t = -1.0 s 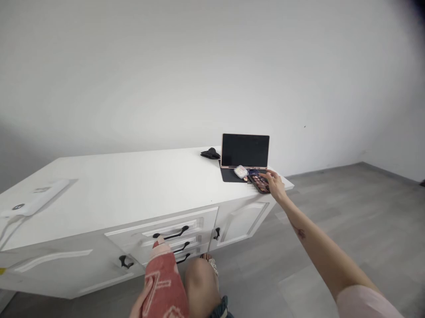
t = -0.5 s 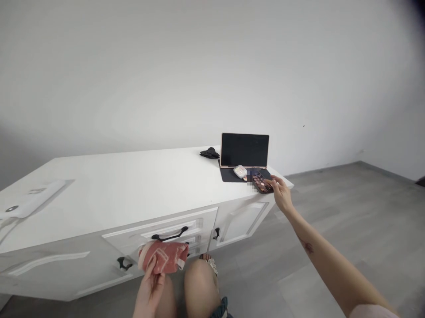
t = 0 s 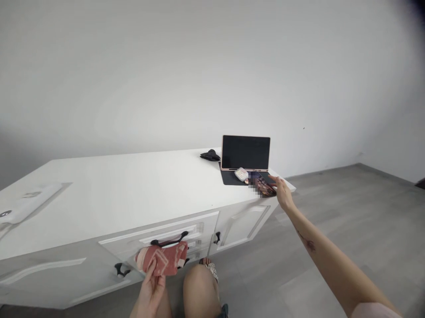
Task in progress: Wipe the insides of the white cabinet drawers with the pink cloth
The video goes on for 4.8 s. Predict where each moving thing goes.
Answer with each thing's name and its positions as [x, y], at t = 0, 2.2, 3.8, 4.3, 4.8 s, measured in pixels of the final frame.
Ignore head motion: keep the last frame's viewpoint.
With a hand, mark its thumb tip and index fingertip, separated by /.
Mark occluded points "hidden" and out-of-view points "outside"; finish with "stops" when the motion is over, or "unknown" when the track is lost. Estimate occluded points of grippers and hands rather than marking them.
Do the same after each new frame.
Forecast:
right hand: [278, 176]/[268, 176] [274, 186]/[266, 185] [265, 165]/[257, 169] [280, 165]/[269, 176] [271, 179]/[261, 179]

